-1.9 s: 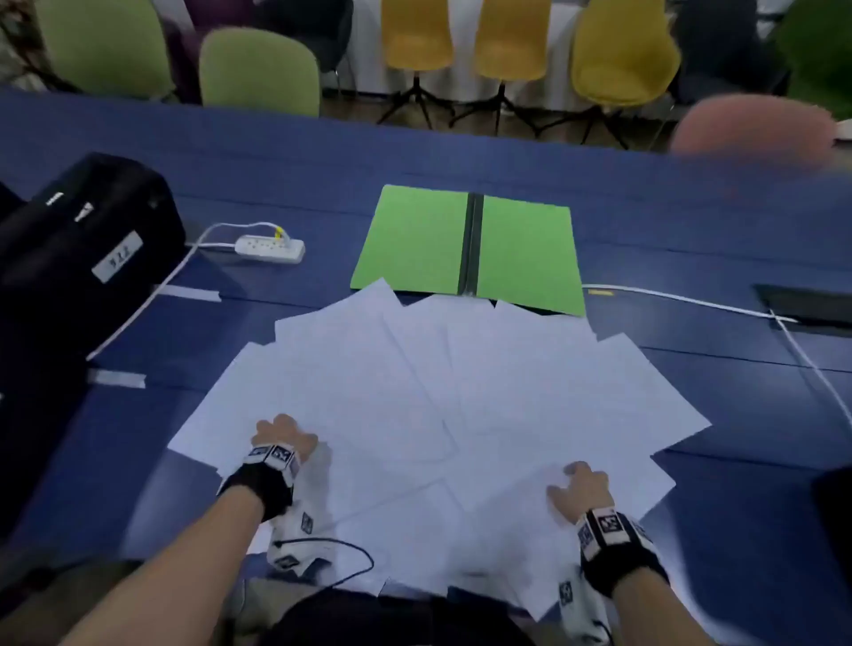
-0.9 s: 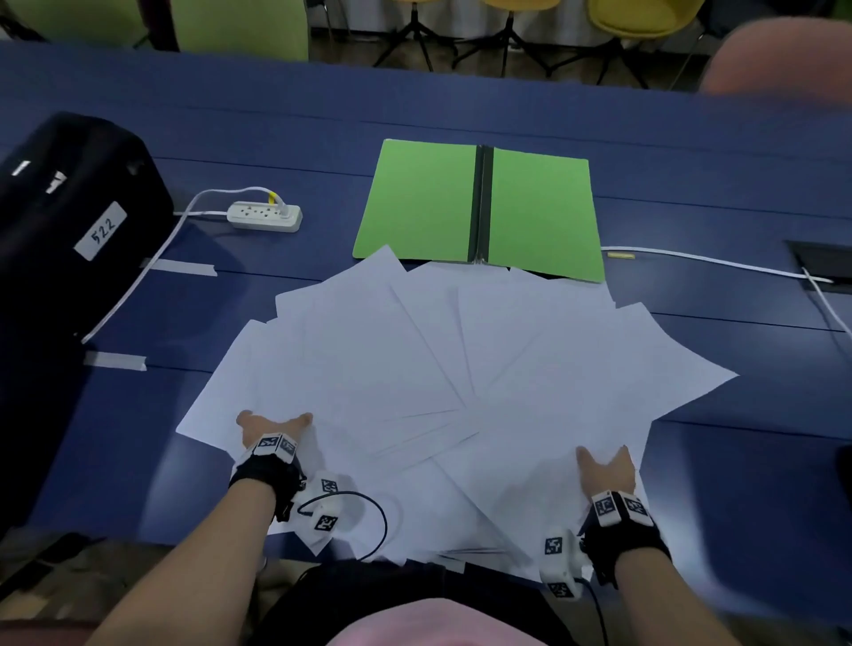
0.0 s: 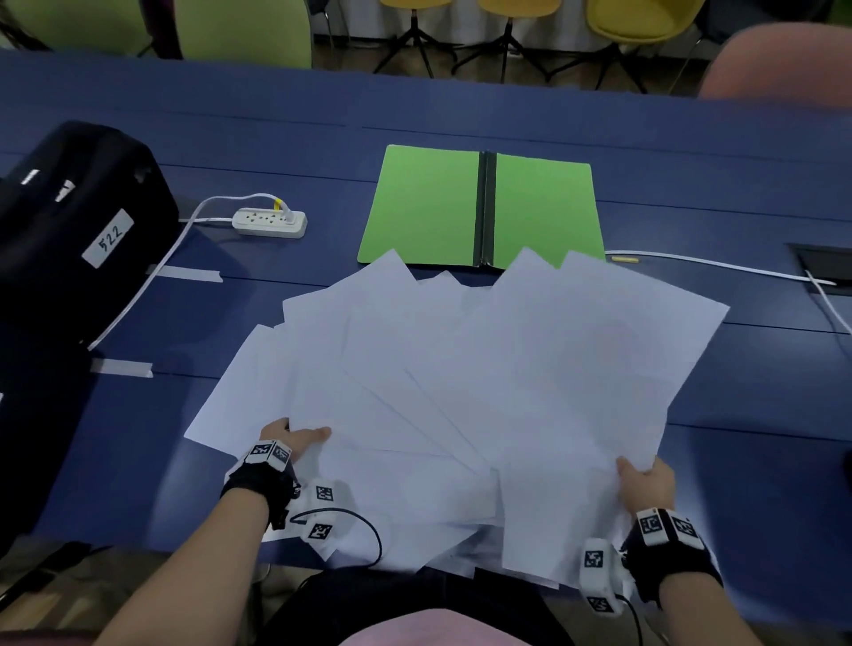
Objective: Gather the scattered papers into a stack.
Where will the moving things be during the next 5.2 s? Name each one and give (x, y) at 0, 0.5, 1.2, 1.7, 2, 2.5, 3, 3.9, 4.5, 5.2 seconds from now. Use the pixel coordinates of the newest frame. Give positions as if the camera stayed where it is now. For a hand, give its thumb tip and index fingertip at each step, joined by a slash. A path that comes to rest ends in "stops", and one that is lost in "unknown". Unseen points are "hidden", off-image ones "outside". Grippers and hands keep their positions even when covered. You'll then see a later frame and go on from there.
pile of white paper sheets: (453, 406) (449, 405) (456, 398) (455, 398) (460, 393) (459, 383) (450, 395) (435, 413) stops
left hand: (329, 432)/(307, 435) (334, 410)/(295, 414) (286, 408)/(276, 395) (294, 405)/(291, 401) (284, 406)/(287, 397) (303, 412)/(307, 412) (344, 408)/(332, 402) (331, 414)/(330, 427) (357, 422)/(347, 412) (387, 419)/(337, 418)
right hand: (623, 465)/(626, 459) (626, 448)/(626, 440) (639, 435)/(640, 426) (620, 432)/(624, 441) (666, 430)/(668, 418) (663, 356)/(687, 347) (599, 378)/(609, 368) (522, 433)/(535, 413) (531, 423)/(544, 397) (589, 437)/(618, 434)

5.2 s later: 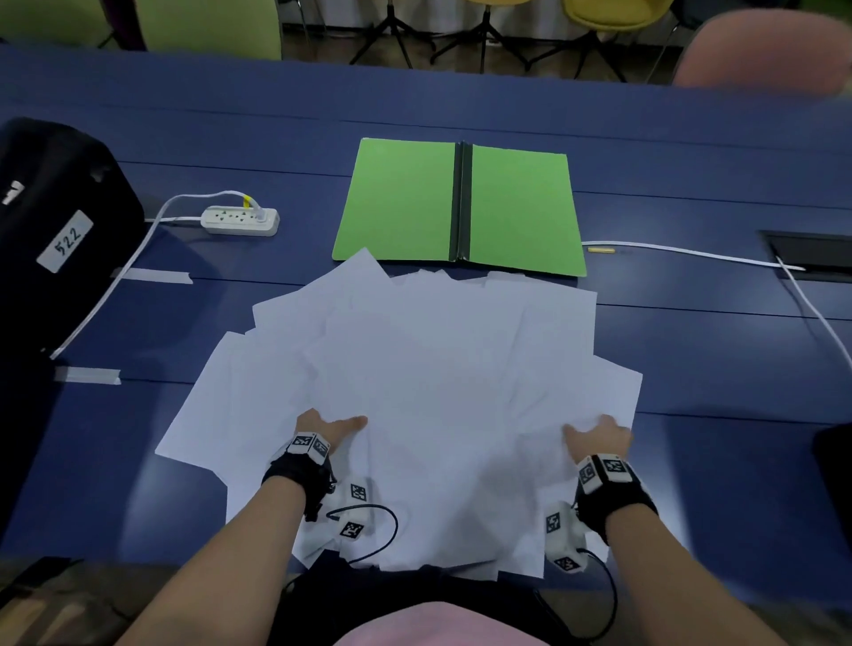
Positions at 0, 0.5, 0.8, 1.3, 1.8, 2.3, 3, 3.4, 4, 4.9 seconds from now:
left hand: (364, 419)/(313, 420) (402, 426)/(331, 402) (376, 431)/(323, 414) (343, 445)/(328, 435) (347, 440)/(340, 435) (352, 367)/(350, 393) (352, 421)/(311, 420) (357, 381)/(337, 403) (357, 413)/(319, 412) (385, 404)/(382, 406)
right hand: (565, 429)/(594, 425) (563, 446)/(591, 449) (574, 413)/(582, 418) (616, 333)/(610, 330) (550, 344)/(546, 320) (493, 410)/(495, 401) (549, 350)/(554, 349) (497, 433)/(511, 452) (489, 425)/(497, 398) (501, 432)/(544, 430)

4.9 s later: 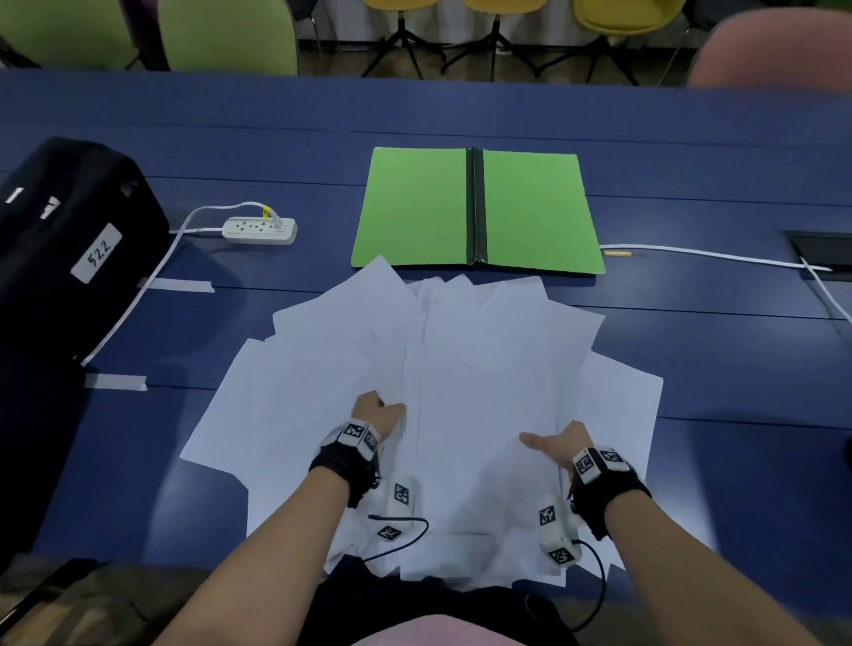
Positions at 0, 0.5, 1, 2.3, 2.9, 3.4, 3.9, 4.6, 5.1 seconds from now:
pile of white paper sheets: (433, 421) (432, 421) (433, 414) (437, 385) (455, 404) (465, 413) (464, 409) (457, 414) (442, 415)
left hand: (403, 409)/(401, 411) (279, 440)/(227, 466) (314, 398)/(280, 416) (228, 264)/(230, 251) (347, 367)/(327, 370) (366, 401)/(352, 402) (379, 380)/(362, 397) (347, 436)/(313, 436) (345, 437)/(314, 439)
right hand: (520, 438)/(563, 435) (527, 439)/(574, 441) (529, 441)/(569, 445) (527, 441)/(560, 445) (538, 436)/(547, 439) (530, 395)/(531, 419) (508, 419)/(537, 424) (606, 472)/(667, 492) (540, 446)/(575, 444)

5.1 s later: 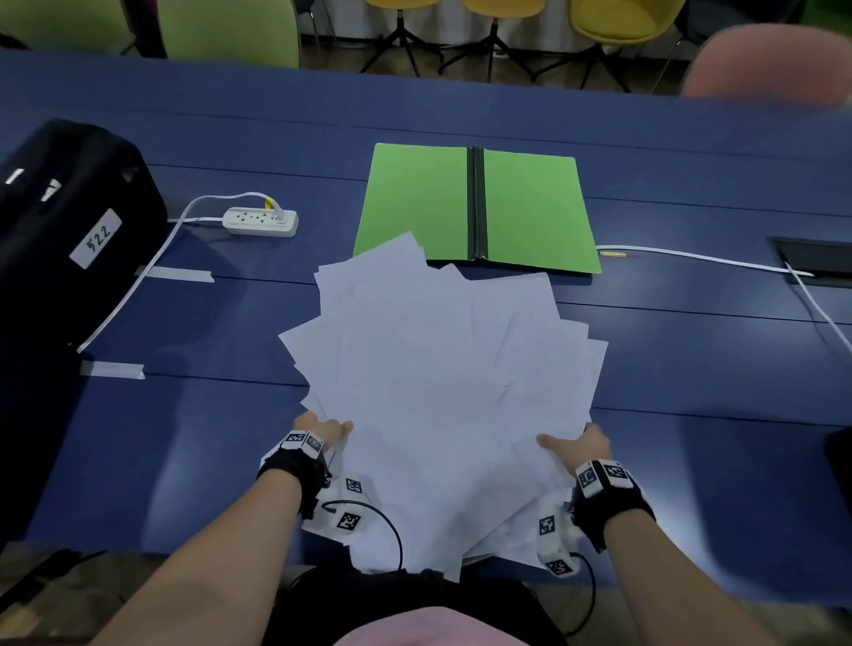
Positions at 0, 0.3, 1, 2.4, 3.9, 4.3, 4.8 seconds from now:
pile of white paper sheets: (442, 406) (443, 405) (453, 406) (438, 405) (419, 401) stops
left hand: (347, 427)/(314, 429) (344, 428)/(315, 432) (345, 426)/(313, 429) (349, 392)/(309, 419) (319, 419)/(283, 415) stops
right hand: (538, 438)/(571, 437) (536, 429)/(546, 422) (605, 417)/(593, 410) (505, 413)/(511, 403) (512, 415)/(562, 432) (493, 417)/(543, 418) (529, 414)/(539, 417)

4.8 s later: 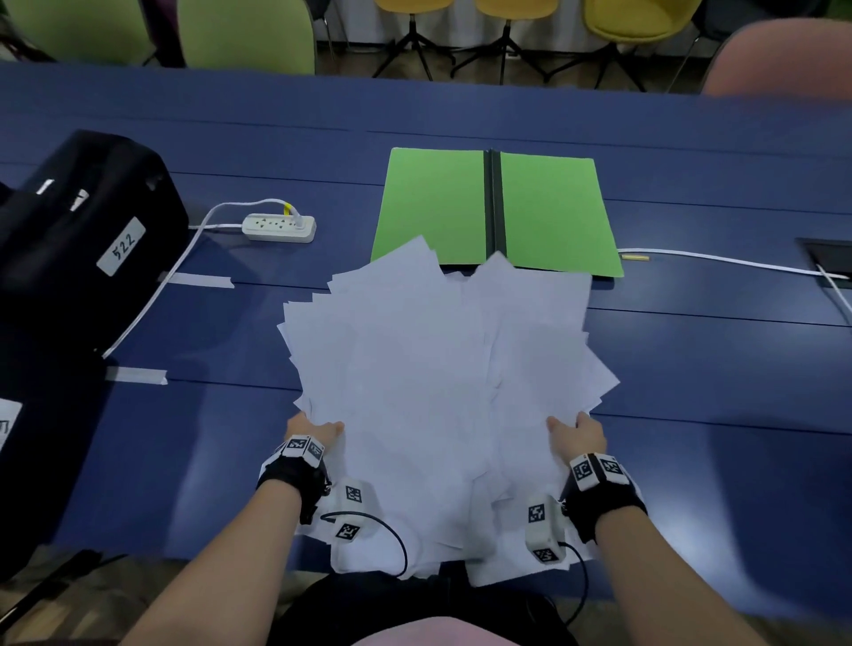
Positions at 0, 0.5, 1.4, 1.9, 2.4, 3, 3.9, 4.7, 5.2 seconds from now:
pile of white paper sheets: (442, 406) (460, 396) (453, 406) (441, 399) (443, 400) (438, 401) (441, 407) (458, 407) (460, 410)
left hand: (336, 428)/(304, 422) (336, 425)/(304, 413) (379, 409)/(336, 422) (352, 424)/(311, 427) (378, 421)/(347, 417) (358, 435)/(339, 428) (400, 408)/(357, 412) (407, 400)/(359, 391) (398, 405)/(377, 396)
right hand: (551, 422)/(560, 425) (623, 388)/(623, 400) (500, 424)/(501, 427) (566, 412)/(588, 408) (540, 424)/(571, 424) (683, 349)/(679, 341) (500, 424)/(507, 410) (505, 412)/(536, 387) (505, 408)/(520, 395)

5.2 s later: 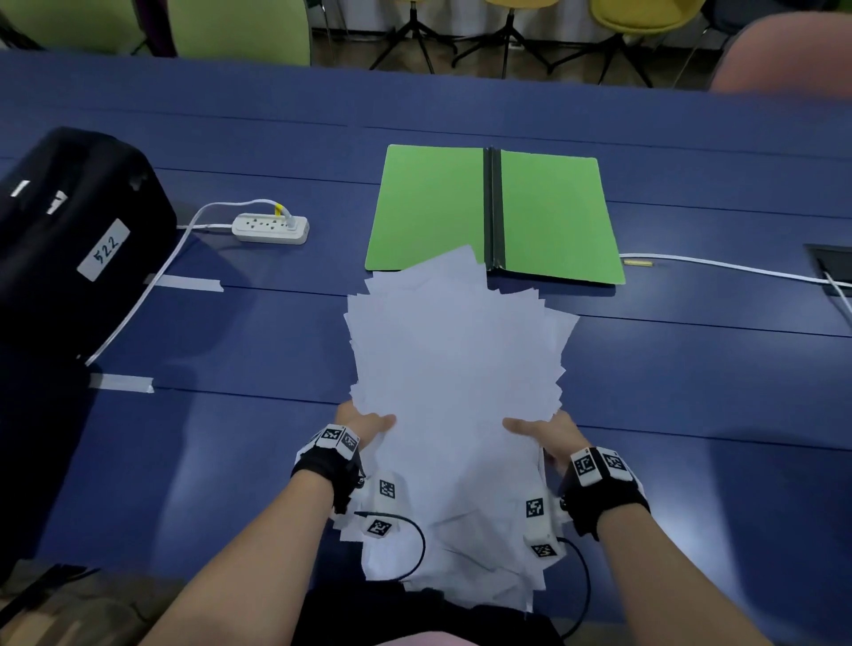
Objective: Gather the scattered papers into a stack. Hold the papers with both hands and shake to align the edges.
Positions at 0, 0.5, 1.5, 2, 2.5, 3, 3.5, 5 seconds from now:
pile of white paper sheets: (455, 424) (450, 416) (445, 411) (446, 411) (515, 175) (493, 219) (493, 170) (507, 243)
left hand: (391, 417)/(370, 406) (389, 424)/(367, 428) (386, 414)/(372, 418) (387, 420)/(377, 414) (425, 269)/(412, 254) (418, 284)/(392, 255) (401, 272)/(376, 259) (422, 262)/(408, 260)
right hand: (501, 423)/(517, 407) (512, 420)/(526, 410) (504, 435)/(519, 412) (501, 440)/(510, 411) (564, 309)/(592, 282) (544, 345)/(567, 320) (571, 312)/(587, 304) (580, 313)/(593, 311)

